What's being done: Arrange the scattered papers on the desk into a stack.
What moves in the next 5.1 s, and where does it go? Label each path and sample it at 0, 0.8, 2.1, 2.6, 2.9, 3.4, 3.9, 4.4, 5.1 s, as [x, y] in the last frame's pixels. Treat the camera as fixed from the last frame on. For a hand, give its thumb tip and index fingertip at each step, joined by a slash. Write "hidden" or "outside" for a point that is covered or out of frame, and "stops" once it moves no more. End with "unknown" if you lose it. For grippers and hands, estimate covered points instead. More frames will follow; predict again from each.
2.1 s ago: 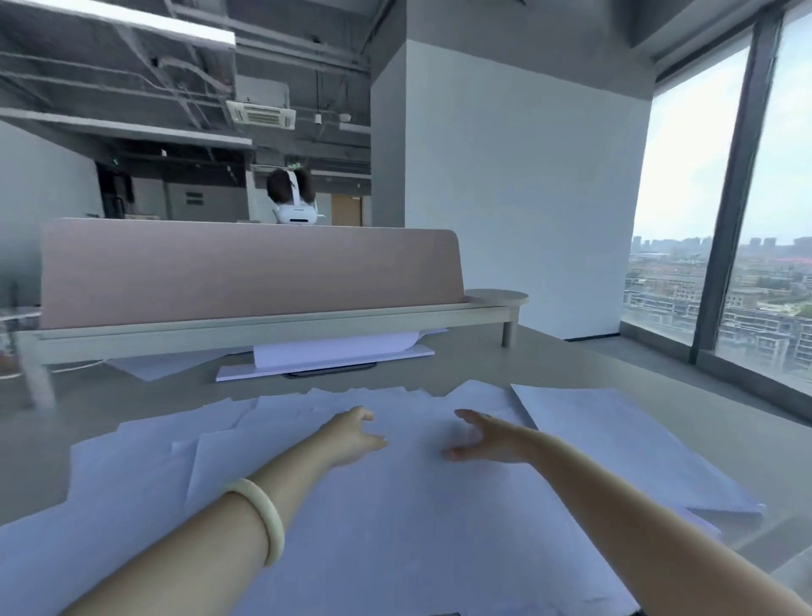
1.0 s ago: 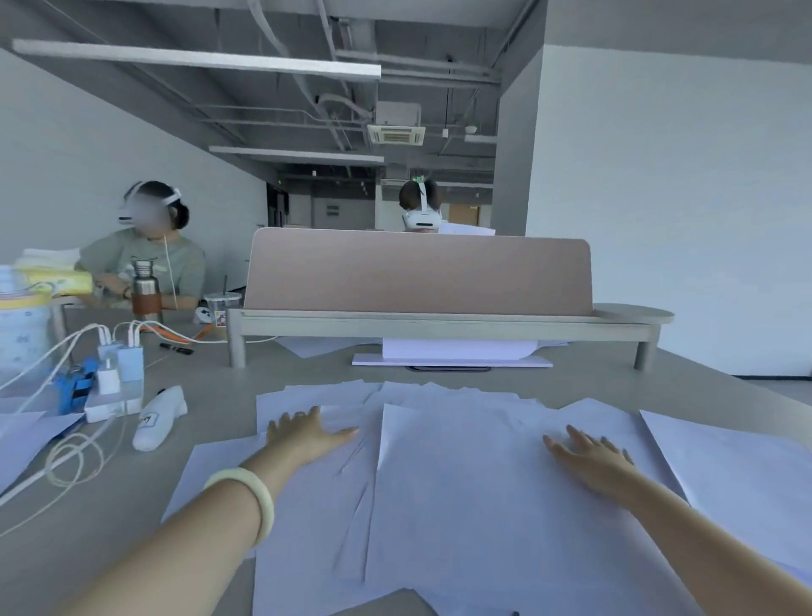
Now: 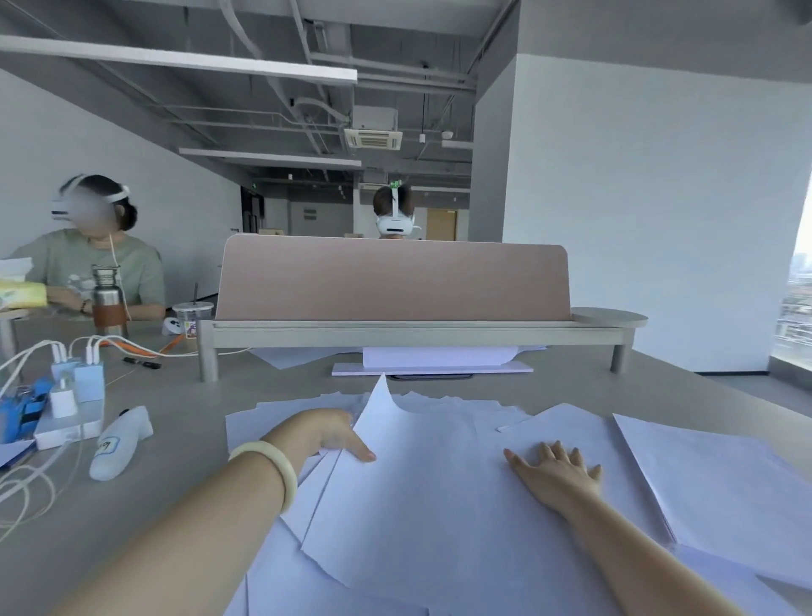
first bundle of white paper sheets: [425, 502] [421, 456] [463, 473] [453, 454] [458, 466] [467, 423] [434, 448] [423, 448] [417, 475]
left hand: [376, 449]/[358, 425] [337, 433]/[335, 412] [394, 474]/[403, 446] [380, 457]/[384, 422] [376, 463]/[377, 436] [393, 415]/[389, 396] [378, 434]/[377, 408] [369, 428]/[367, 409] [353, 421]/[368, 418]
right hand: [511, 451]/[544, 439] [571, 442]/[598, 441] [546, 435]/[558, 435] [540, 448]/[534, 451] [541, 439]/[537, 430] [560, 413]/[548, 409] [474, 416]/[488, 413] [465, 433]/[481, 421] [455, 438]/[459, 403]

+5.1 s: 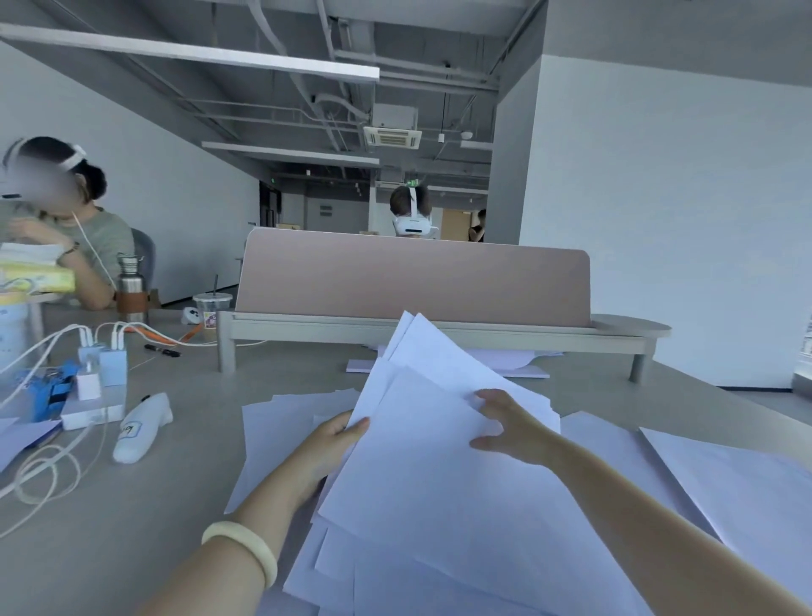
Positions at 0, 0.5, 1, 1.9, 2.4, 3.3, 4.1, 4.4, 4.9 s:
first bundle of white paper sheets: [431, 476] [430, 471] [472, 493] [448, 491] [456, 488] [464, 448] [463, 436] [470, 443] [472, 487]
loose white paper sheet: hidden hidden hidden hidden hidden hidden [364, 452] [389, 413] [374, 351]
left hand: [369, 419]/[384, 416] [383, 442]/[381, 418] [378, 452]/[389, 437] [378, 411]/[392, 419] [392, 438]/[390, 442] [385, 397]/[423, 413] [403, 375]/[413, 382] [417, 347]/[429, 348] [398, 252]/[413, 220]
right hand: [471, 442]/[475, 406] [473, 474]/[505, 459] [532, 452]/[537, 451] [499, 472]/[486, 464] [515, 473]/[489, 450] [511, 460]/[492, 441] [503, 430]/[486, 414] [491, 443]/[477, 434] [525, 463]/[503, 440]

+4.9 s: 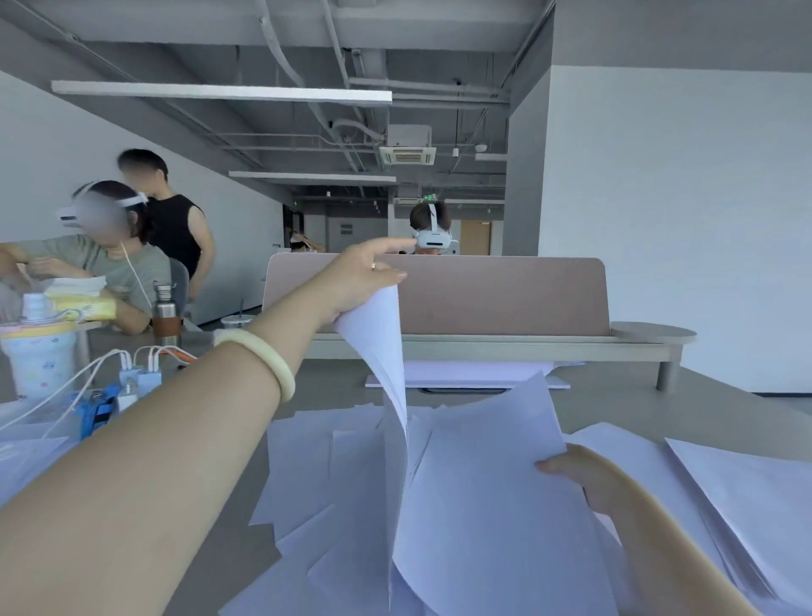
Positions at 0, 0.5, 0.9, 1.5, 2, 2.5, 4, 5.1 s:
first bundle of white paper sheets: [488, 502] [478, 508] [469, 484] [475, 481] [473, 457] [462, 381] [467, 411] [460, 478]
loose white paper sheet: [384, 368] [468, 284] [450, 472] hidden hidden hidden hidden hidden
left hand: [404, 273]/[417, 242] [525, 235]/[573, 206] [453, 535]/[516, 560] [436, 443]/[434, 437] [425, 453]/[417, 432] [418, 360]/[398, 332] [415, 404]/[417, 394] [414, 451]/[413, 424]
right hand: [539, 476]/[520, 454] [528, 488]/[515, 470] [525, 428]/[506, 452] [536, 488]/[507, 463] [525, 454]/[500, 430] [521, 330]/[513, 318] [527, 374]/[512, 385] [566, 454]/[569, 468]

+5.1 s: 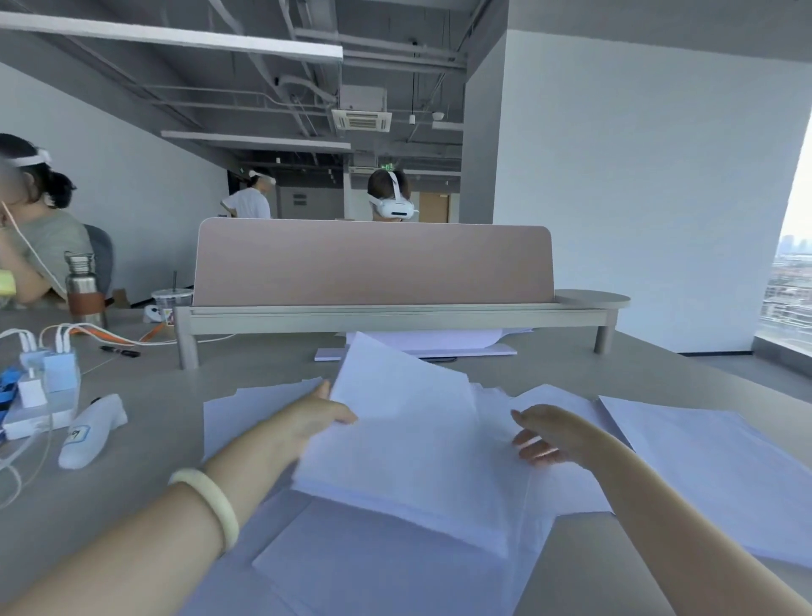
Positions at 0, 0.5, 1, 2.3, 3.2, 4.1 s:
first bundle of white paper sheets: [406, 445] [384, 499] [443, 494] [521, 369] [751, 484] [737, 484]
second bundle of white paper sheets: [368, 559] [368, 559] [368, 559] [368, 559] [368, 559] [390, 525]
left hand: [359, 420]/[359, 394] [334, 466]/[352, 447] [392, 463]/[402, 418] [453, 365]/[450, 348] [673, 450]/[642, 428] [406, 452]/[366, 416]
right hand: [509, 415]/[511, 428] [486, 430]/[503, 417] [522, 385]/[520, 399] [579, 368]/[574, 366] outside [497, 448]/[515, 419]

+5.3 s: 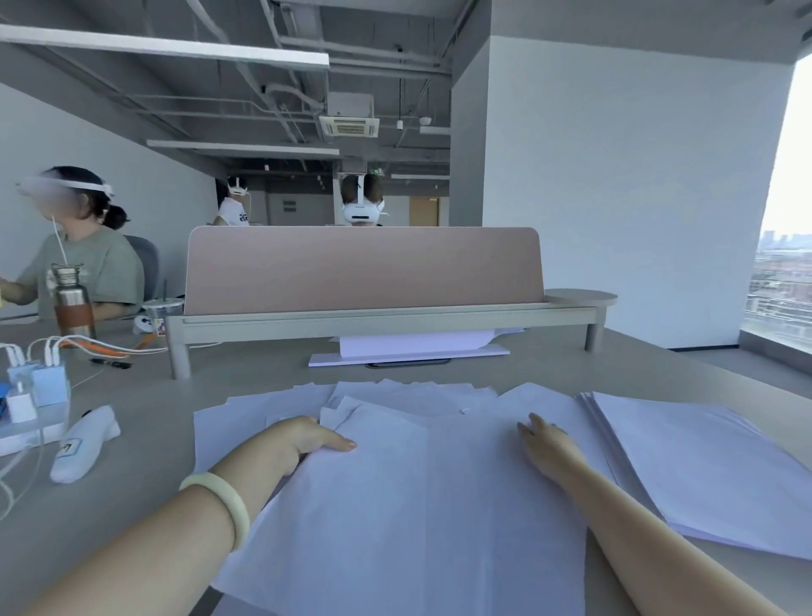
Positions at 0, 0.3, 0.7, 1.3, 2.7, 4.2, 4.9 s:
second bundle of white paper sheets: [406, 502] [407, 486] [411, 414] [421, 423] [398, 441] [397, 456] [392, 461]
left hand: [361, 453]/[340, 435] [348, 434]/[345, 426] [334, 376]/[335, 374] [362, 428]/[361, 414] [343, 433]/[347, 413] [331, 447]/[334, 428] [347, 439]/[346, 438]
right hand: [524, 423]/[532, 412] [557, 428]/[574, 427] [540, 371]/[514, 393] [511, 402]/[498, 404] [500, 402]/[498, 404] [552, 428]/[544, 423] [413, 412]/[416, 410]

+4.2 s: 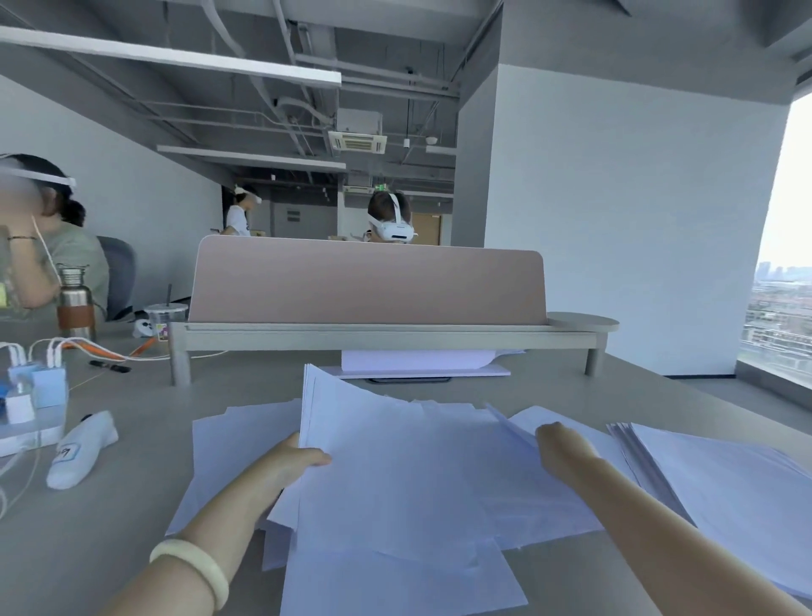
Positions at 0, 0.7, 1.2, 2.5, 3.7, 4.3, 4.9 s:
second bundle of white paper sheets: [400, 476] [395, 482] [381, 466] [390, 487] [418, 466] [419, 417] [419, 352]
left hand: [332, 463]/[334, 443] [350, 456]/[347, 454] [293, 459]/[301, 446] [309, 464]/[313, 458] [351, 454]/[343, 446] [363, 420]/[367, 404] [362, 363]/[352, 348]
right hand: [554, 453]/[546, 447] [416, 430]/[417, 429] [491, 458]/[522, 464] [458, 451]/[488, 450] [465, 457]/[452, 440] [488, 407]/[478, 391] [486, 358]/[485, 343]

